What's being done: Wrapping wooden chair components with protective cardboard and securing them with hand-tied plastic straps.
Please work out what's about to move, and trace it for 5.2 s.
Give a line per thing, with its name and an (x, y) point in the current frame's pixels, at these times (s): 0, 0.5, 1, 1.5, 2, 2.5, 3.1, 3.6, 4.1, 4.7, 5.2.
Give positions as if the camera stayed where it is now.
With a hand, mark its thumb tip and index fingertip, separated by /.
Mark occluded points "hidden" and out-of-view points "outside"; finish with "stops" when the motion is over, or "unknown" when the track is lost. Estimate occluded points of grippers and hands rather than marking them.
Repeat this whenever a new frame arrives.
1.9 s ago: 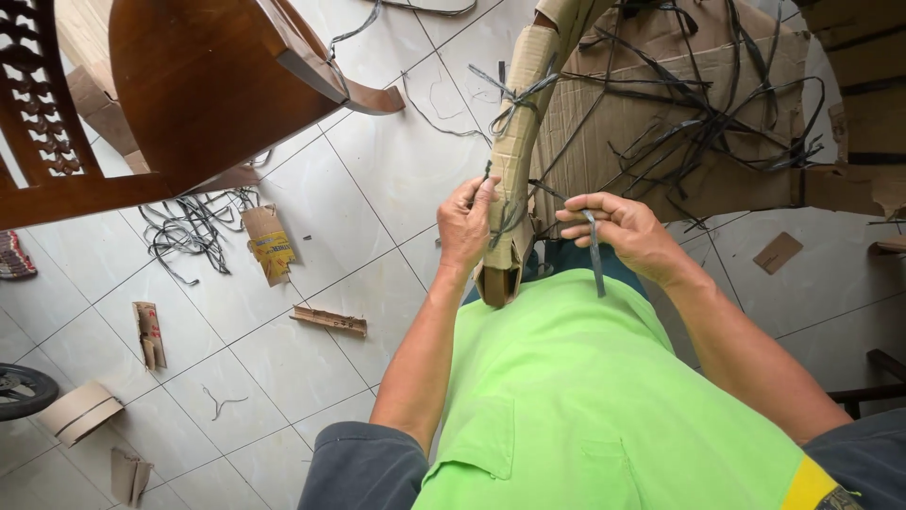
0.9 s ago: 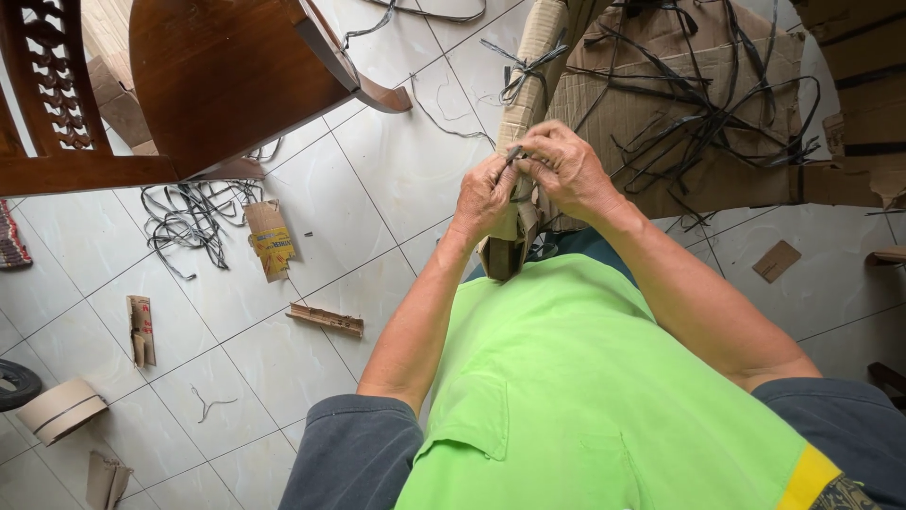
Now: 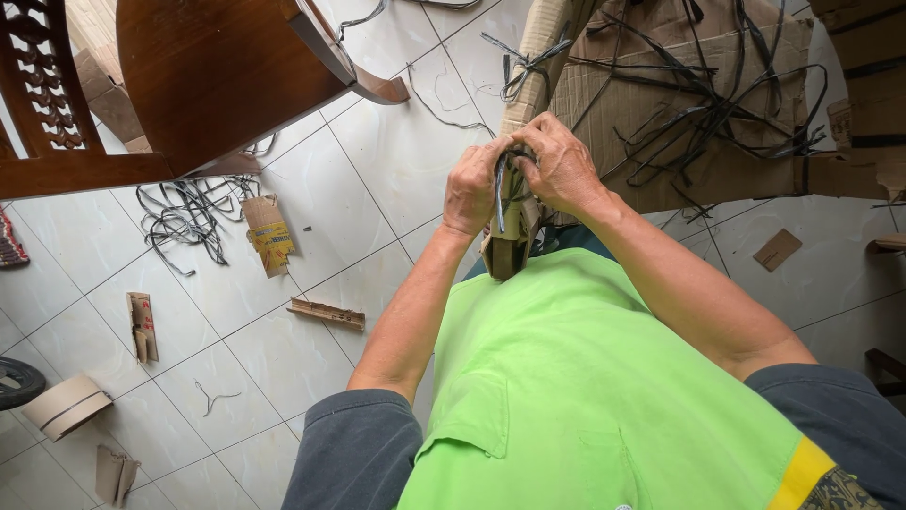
dark grey plastic strap: (507, 159) (507, 160) (511, 159) (510, 151) (492, 161) (519, 152) (483, 185) (522, 160) (516, 159) (528, 159) (511, 158)
left hand: (505, 156)/(513, 141) (510, 159)/(516, 151) (507, 163)/(513, 161) (501, 164)/(505, 162) (482, 163)/(481, 158) (499, 156)/(499, 158) (488, 161)/(485, 169) (490, 150)/(489, 164) (482, 153)/(485, 169) (519, 159)/(512, 157) (510, 158)/(510, 159)
right hand: (517, 160)/(513, 144) (516, 155)/(525, 149) (523, 159)/(523, 152) (526, 136)/(516, 128) (499, 143)/(490, 138) (588, 160)/(567, 155) (494, 173)/(469, 183) (595, 174)/(583, 169) (576, 159)/(552, 166) (585, 162)/(565, 163) (534, 119)/(515, 91)

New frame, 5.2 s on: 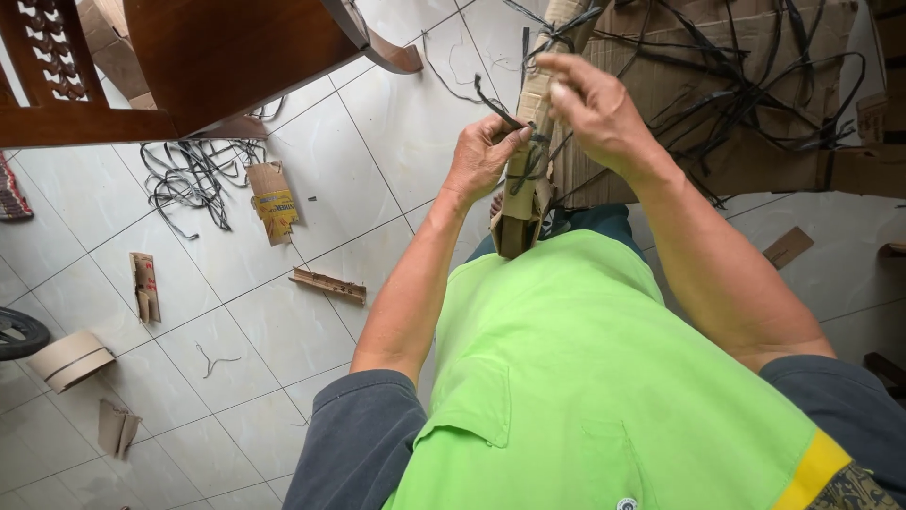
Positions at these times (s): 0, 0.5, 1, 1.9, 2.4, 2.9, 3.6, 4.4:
left hand: (529, 132)/(529, 133) (528, 118)/(515, 127) (518, 119)/(511, 110) (515, 137)/(513, 116) (524, 140)/(521, 134) (518, 140)/(521, 135) (519, 134)/(522, 129) (525, 144)/(525, 143)
right hand: (559, 90)/(541, 58) (535, 120)/(538, 124) (530, 131)/(522, 123) (531, 133)/(528, 143) (532, 128)/(530, 138) (533, 127)/(535, 142) (529, 129)/(536, 143) (530, 128)/(536, 135)

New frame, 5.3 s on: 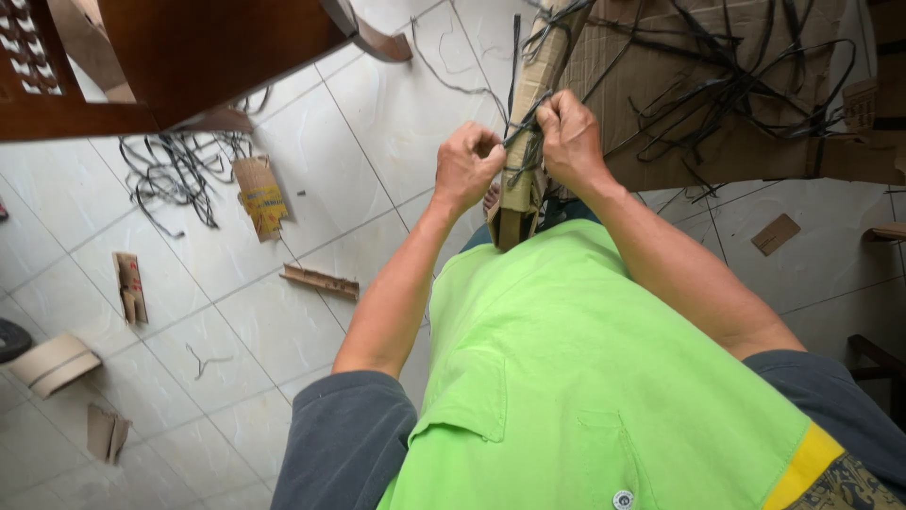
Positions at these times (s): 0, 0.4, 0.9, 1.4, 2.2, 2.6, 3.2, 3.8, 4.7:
dark grey plastic strap: hidden hidden hidden (708, 104) (731, 67) (717, 69) (654, 188) (700, 214) (651, 217)
left hand: (498, 148)/(495, 152) (487, 150)/(479, 145) (581, 66)/(530, 27) (549, 65)/(517, 45) (548, 67)/(516, 40) (623, 96)/(624, 50) (606, 95)/(619, 116) (571, 117)/(592, 142) (518, 211)/(531, 216)
right hand: (546, 108)/(548, 121) (629, 190)/(633, 191) (655, 268)/(655, 269) (693, 109)/(684, 113) (708, 94)/(701, 100) (697, 124)/(677, 127) (700, 242)/(684, 253) (797, 258)/(780, 266) (774, 224)/(760, 233)

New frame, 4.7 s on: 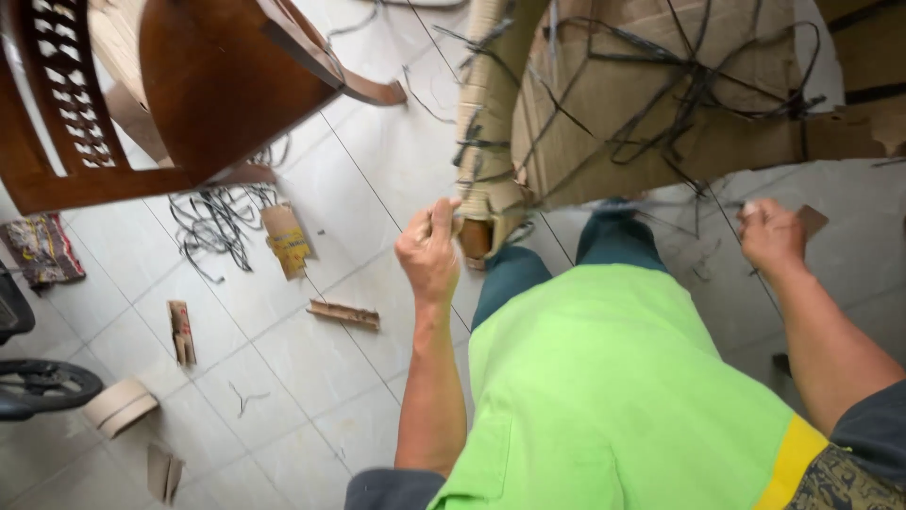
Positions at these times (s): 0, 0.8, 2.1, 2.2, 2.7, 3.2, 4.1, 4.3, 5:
dark grey plastic strap: (602, 205) (404, 265) (601, 200) (609, 178) (569, 1) outside outside outside outside
left hand: (442, 201)/(461, 206) (393, 241)/(405, 247) outside outside outside outside outside outside outside
right hand: (750, 206)/(739, 217) (399, 294)/(391, 249) (697, 169)/(689, 154) (698, 128)/(690, 115) (571, 11)/(560, 19) outside outside outside outside

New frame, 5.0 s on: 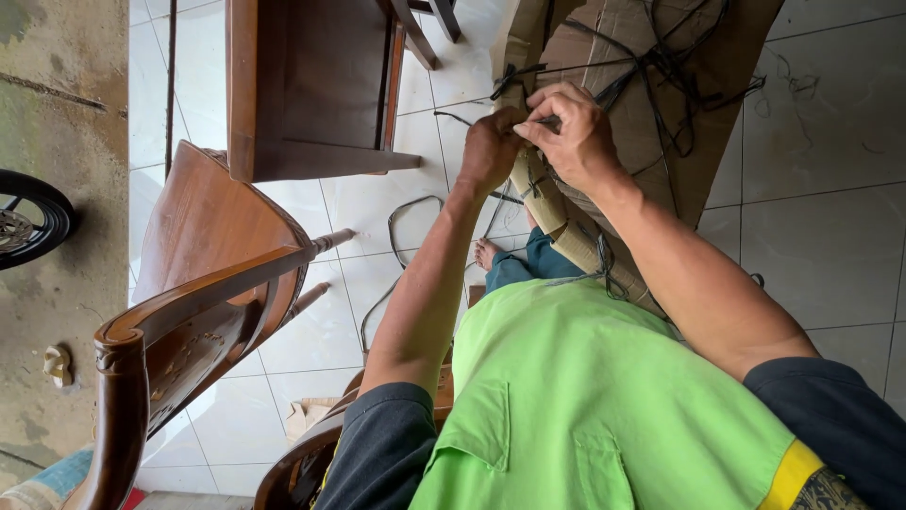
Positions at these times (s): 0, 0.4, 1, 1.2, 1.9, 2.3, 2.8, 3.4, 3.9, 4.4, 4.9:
dark grey plastic strap: (521, 130) (522, 114) (530, 112) (524, 119) (507, 126) (505, 131) (505, 137) (510, 129) (510, 129) (506, 128) (518, 129)
left hand: (527, 132)/(532, 125) (529, 116)/(531, 131) (513, 111)/(516, 109) (515, 115)/(516, 121) (492, 114)/(489, 91) (493, 130)/(488, 92) (490, 143)/(481, 95) (507, 142)/(501, 142) (483, 143)/(482, 145) (493, 126)/(502, 125) (497, 118)/(505, 126)
right hand: (520, 127)/(535, 125) (525, 117)/(525, 113) (571, 91)/(554, 90) (532, 123)/(529, 84) (522, 122)/(514, 128) (513, 122)/(510, 105) (522, 128)/(513, 132) (517, 127)/(514, 130) (534, 113)/(541, 119) (517, 122)/(525, 129) (540, 119)/(548, 128)

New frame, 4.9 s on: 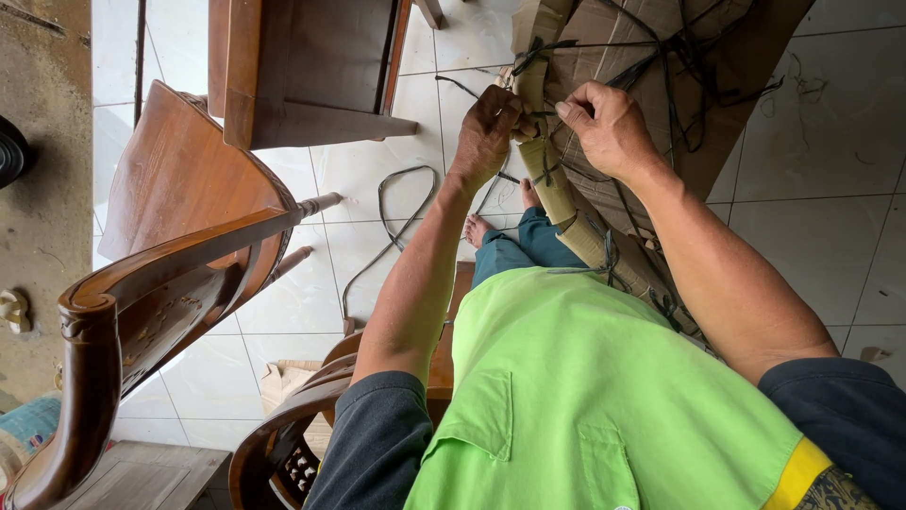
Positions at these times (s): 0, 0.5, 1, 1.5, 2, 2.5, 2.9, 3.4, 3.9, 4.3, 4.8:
dark grey plastic strap: (537, 113) (538, 109) (537, 112) (532, 101) (535, 110) (521, 95) (523, 93) (522, 95) (520, 99) (521, 96) (527, 96)
left hand: (518, 100)/(524, 109) (542, 119)/(542, 113) (526, 118)/(543, 99) (524, 113)/(532, 112) (525, 112)/(526, 102) (525, 116)/(512, 88) (528, 114)/(510, 81) (523, 117)/(508, 81) (519, 117)/(503, 84) (522, 114)/(506, 79) (519, 123)/(529, 81)
right hand: (561, 105)/(568, 116) (544, 103)/(556, 112) (541, 97)/(543, 110) (540, 102)/(532, 97) (545, 96)/(551, 102) (539, 101)/(537, 92) (547, 104)/(539, 98) (543, 107)/(535, 101) (535, 107)/(531, 104) (540, 108)/(536, 105) (559, 102)/(541, 108)

